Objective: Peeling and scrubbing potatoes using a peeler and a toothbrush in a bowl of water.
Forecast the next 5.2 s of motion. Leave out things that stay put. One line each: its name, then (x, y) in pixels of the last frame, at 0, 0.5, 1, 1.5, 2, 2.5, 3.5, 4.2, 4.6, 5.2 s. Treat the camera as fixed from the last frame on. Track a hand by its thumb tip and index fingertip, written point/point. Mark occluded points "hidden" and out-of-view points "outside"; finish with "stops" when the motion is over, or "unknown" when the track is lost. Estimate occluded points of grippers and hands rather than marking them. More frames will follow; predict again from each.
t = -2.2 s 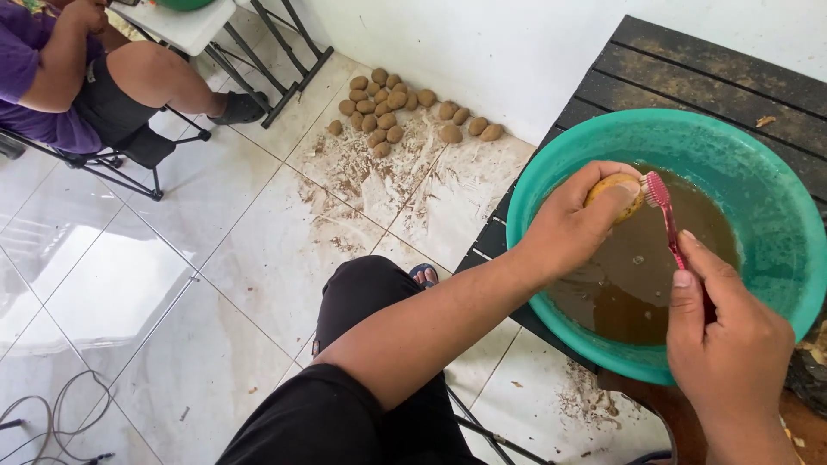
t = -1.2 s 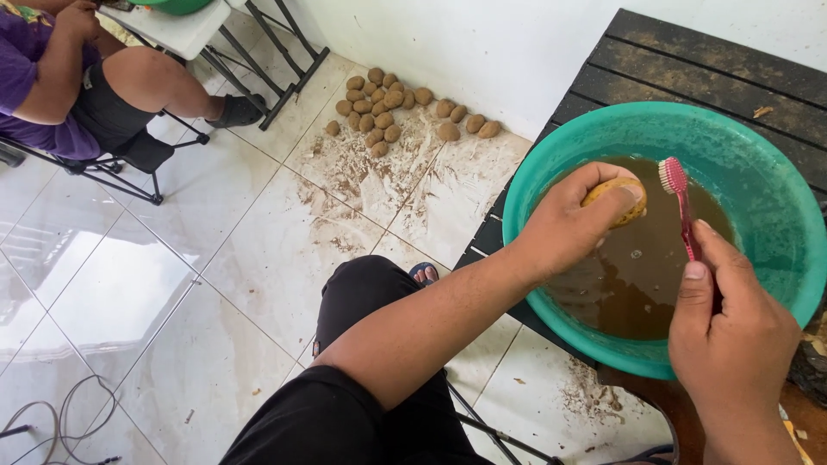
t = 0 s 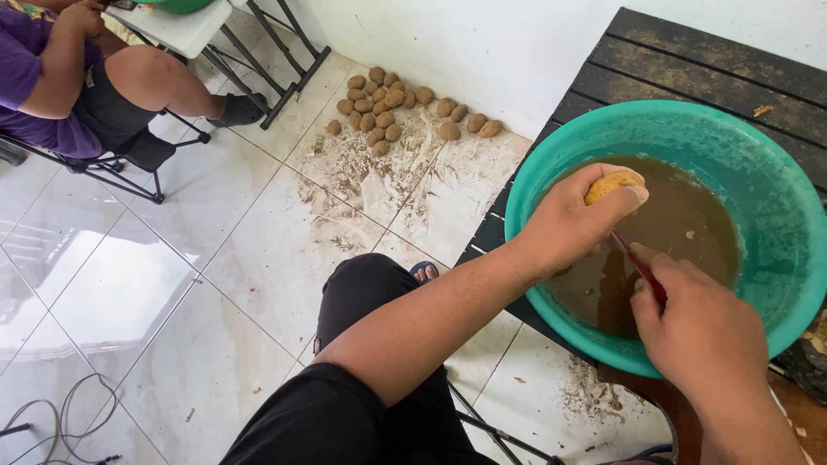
yellow-brown potato: (614, 191) (620, 191) (621, 199) (626, 209) (618, 204) (622, 212) (610, 199) (605, 199) (598, 195) (608, 200)
pink toothbrush: (633, 258) (644, 240) (672, 226) (690, 217) (680, 223) (671, 224) (635, 251) (674, 231) (659, 232) (666, 229)
left hand: (638, 192)/(642, 191) (623, 170)/(648, 180) (613, 166)/(650, 191) (633, 187)/(652, 200) (654, 204)/(647, 204) (624, 193)/(637, 201) (623, 183)/(633, 196) (592, 160)/(633, 177) (585, 153)/(627, 170) (596, 168)/(631, 168)
right hand: (647, 283)/(636, 249) (661, 275)/(649, 238) (685, 263)/(683, 217) (698, 258)/(703, 210) (691, 264)/(693, 217) (684, 268)/(684, 221) (658, 280)/(651, 262) (691, 274)/(670, 229) (684, 279)/(661, 231) (688, 274)/(668, 228)

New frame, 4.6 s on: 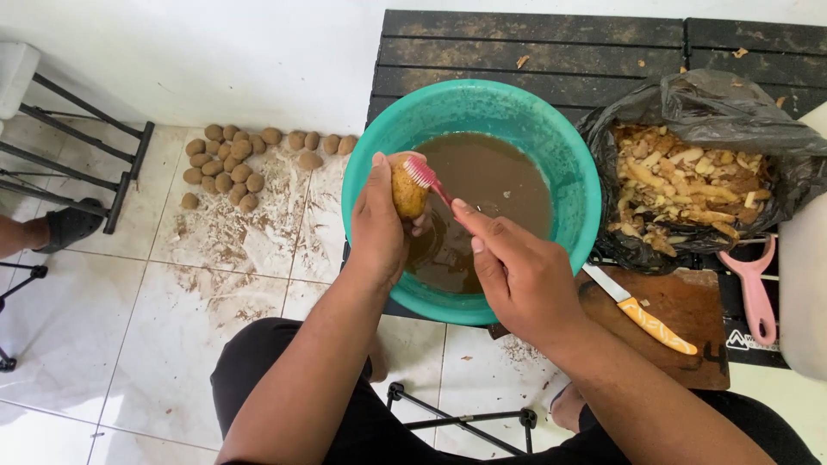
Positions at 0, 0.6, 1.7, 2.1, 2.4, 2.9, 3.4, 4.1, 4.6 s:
pink toothbrush: (451, 204) (458, 198) (458, 204) (461, 204) (460, 204) (458, 203) (462, 199) (497, 186) (501, 189)
left hand: (375, 156)/(422, 156) (391, 166)/(425, 153) (376, 158)/(417, 153) (372, 156)/(423, 160) (372, 158)/(416, 157) (373, 156)/(415, 154) (371, 157)/(411, 154) (370, 157)/(403, 150) (400, 166)/(405, 145)
right hand: (486, 235)/(450, 204) (491, 228)/(458, 198) (487, 235)/(455, 205) (486, 238)/(455, 206) (486, 235)/(458, 202) (485, 237)/(457, 204) (487, 235)/(457, 201) (507, 217)/(491, 196) (518, 211)/(495, 198)

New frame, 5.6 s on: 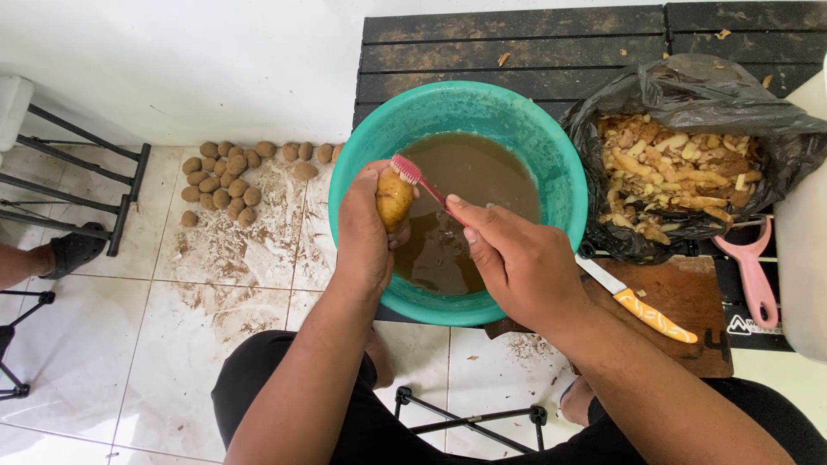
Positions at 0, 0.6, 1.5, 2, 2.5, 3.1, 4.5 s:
pink toothbrush: (443, 204) (446, 205) (445, 204) (436, 220) (434, 221) (449, 205) (454, 198)
left hand: (372, 174)/(405, 167) (375, 170)/(399, 153) (345, 162)/(411, 152) stops

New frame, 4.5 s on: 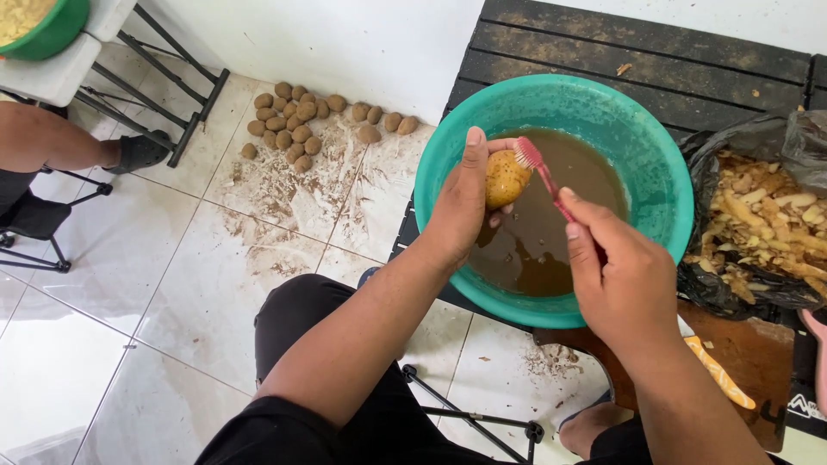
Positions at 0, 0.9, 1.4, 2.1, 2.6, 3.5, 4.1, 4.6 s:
yellow-brown potato: (504, 178) (501, 173) (482, 164) (482, 166) stops
pink toothbrush: (557, 195) (539, 208) (570, 194) (536, 212) (527, 213) (540, 204) (525, 213) (545, 199)
left hand: (464, 135)/(518, 151) (456, 131)/(521, 143) (446, 128)/(497, 130) (465, 132)/(500, 135) (466, 137)/(505, 145) (458, 138)/(505, 145) (462, 138)/(509, 149) (465, 137)/(509, 149)

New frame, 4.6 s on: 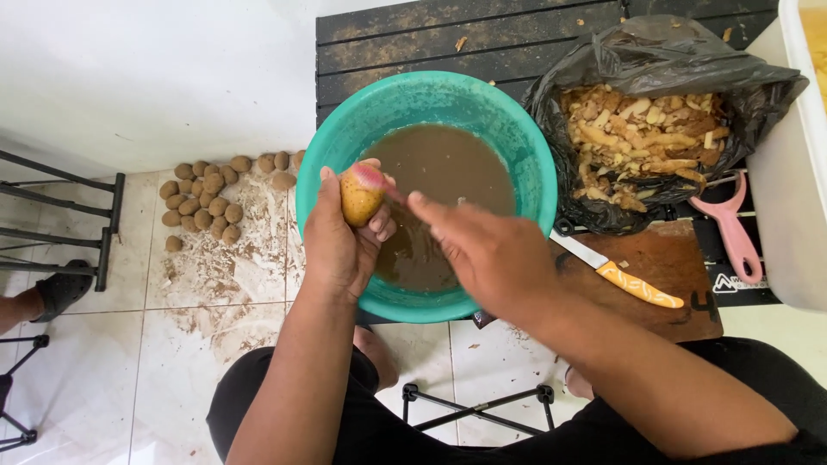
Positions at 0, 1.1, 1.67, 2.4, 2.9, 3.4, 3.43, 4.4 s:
pink toothbrush: (408, 204) (398, 227) (397, 217) (389, 229) (400, 211) (402, 218) stops

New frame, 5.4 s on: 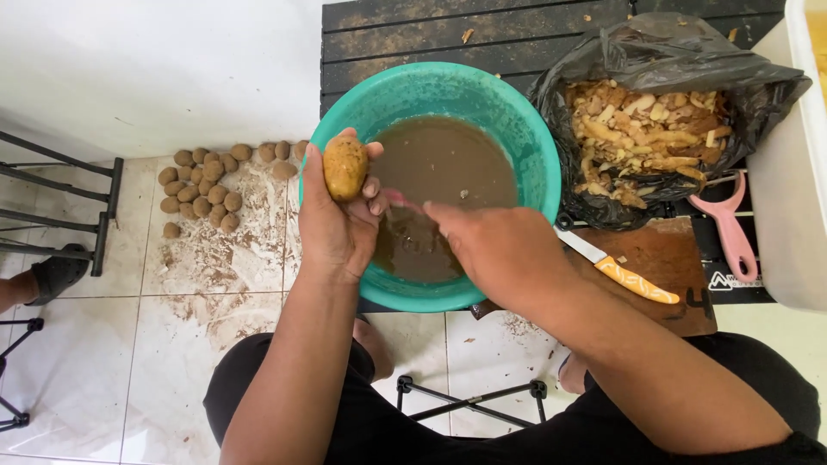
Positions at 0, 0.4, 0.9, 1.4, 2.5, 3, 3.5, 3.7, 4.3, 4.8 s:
yellow-brown potato: (344, 167) (364, 179) (369, 184) (357, 172) (372, 173) (362, 168) (386, 169) (363, 165) (371, 164) (388, 175)
pink toothbrush: (426, 213) (416, 182) (414, 185) (414, 188) (422, 182) (417, 186) (426, 177) (419, 186) (419, 184) (423, 178)
left hand: (309, 146)/(353, 135) (325, 151)/(375, 145) (337, 145)/(387, 161) (321, 146)/(369, 145) (329, 148)/(373, 133) (329, 157)/(349, 128) (355, 161)/(365, 133) (343, 157)/(352, 129) (352, 154)/(364, 129) (362, 161)/(374, 136)
right hand: (454, 230)/(430, 217) (448, 212)/(414, 184) (453, 207)/(418, 179) (444, 215)/(413, 189) (458, 211)/(421, 178) (452, 216)/(418, 181) (454, 203)/(419, 166) stops

